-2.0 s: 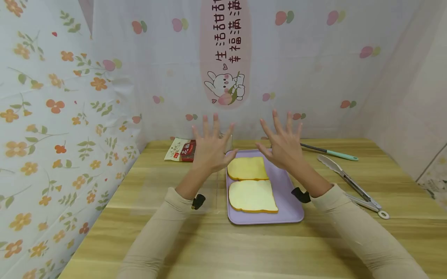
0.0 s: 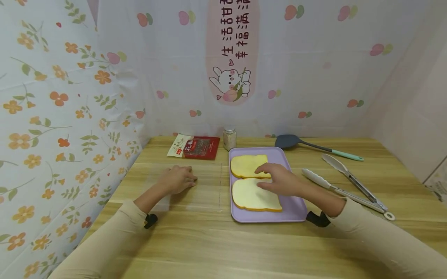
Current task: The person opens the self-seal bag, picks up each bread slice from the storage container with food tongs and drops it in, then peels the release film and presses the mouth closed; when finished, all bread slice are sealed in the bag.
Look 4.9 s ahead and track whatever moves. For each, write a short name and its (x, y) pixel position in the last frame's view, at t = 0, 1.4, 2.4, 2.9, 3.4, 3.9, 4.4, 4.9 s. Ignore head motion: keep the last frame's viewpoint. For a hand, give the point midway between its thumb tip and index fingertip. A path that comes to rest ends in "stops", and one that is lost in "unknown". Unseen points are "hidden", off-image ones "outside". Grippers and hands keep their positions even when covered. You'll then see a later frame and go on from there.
left hand: (199, 182) (188, 184) (188, 178) stops
right hand: (259, 179) (224, 191) (218, 188) (217, 189) (216, 189) (214, 183) (211, 176) (211, 179)

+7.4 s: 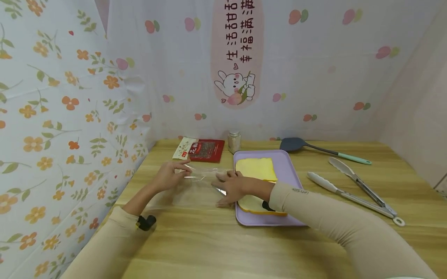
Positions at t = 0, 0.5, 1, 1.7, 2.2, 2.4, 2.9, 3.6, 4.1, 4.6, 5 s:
right hand: (215, 195) (216, 194) (214, 193) (201, 200) (203, 198) (209, 193) (210, 186) (233, 181) (261, 178) (299, 173) (326, 177)

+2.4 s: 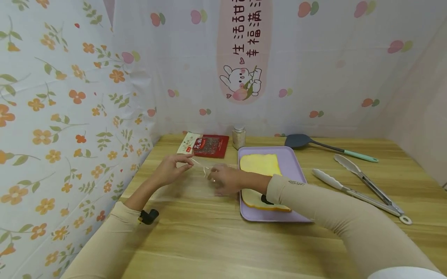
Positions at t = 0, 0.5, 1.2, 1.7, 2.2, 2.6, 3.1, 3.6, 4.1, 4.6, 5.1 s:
white-tipped metal tongs: (363, 188) (363, 188) (363, 188) (363, 188) (363, 188) (363, 188) (363, 188) (368, 190) (367, 191) (347, 186) (336, 197)
right hand: (214, 189) (214, 182) (238, 177) (266, 175) (305, 170) (333, 174) (356, 181) (353, 183) (351, 181) (330, 184) (322, 193)

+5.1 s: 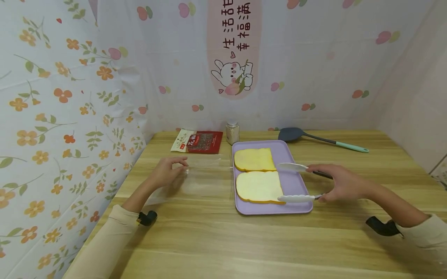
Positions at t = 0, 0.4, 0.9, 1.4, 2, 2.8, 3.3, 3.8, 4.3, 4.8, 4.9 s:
white-tipped metal tongs: (324, 187) (321, 189) (321, 189) (316, 189) (310, 186) (307, 184) (302, 177) (287, 174) (281, 174) (276, 175) (276, 175)
pale cream bread slice: (260, 187) (260, 187) (260, 187) (260, 187) (260, 187) (260, 186) (254, 176) (241, 175) (236, 174) (230, 174) (229, 174)
right hand: (315, 185) (313, 189) (315, 188) (309, 189) (302, 187) (304, 185) (298, 177) (283, 174) (277, 173) (270, 173) (270, 173)

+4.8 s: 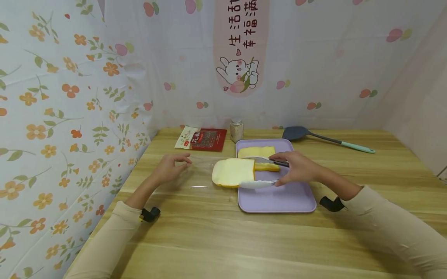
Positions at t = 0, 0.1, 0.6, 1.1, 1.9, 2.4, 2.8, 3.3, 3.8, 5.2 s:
white-tipped metal tongs: (281, 174) (282, 174) (278, 173) (274, 175) (269, 176) (263, 174) (257, 174) (251, 173) stops
pale cream bread slice: (233, 172) (233, 172) (231, 171) (227, 173) (222, 175) (217, 175) (212, 175) (207, 174) (208, 177) (207, 174)
right hand: (274, 172) (273, 172) (270, 173) (266, 174) (260, 175) (254, 174) (249, 174) (244, 173) stops

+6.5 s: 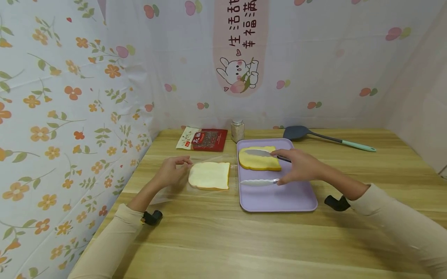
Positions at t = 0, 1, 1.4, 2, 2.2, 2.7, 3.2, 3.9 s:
white-tipped metal tongs: (284, 170) (302, 161) stops
right hand: (276, 170) (293, 161) (296, 158) stops

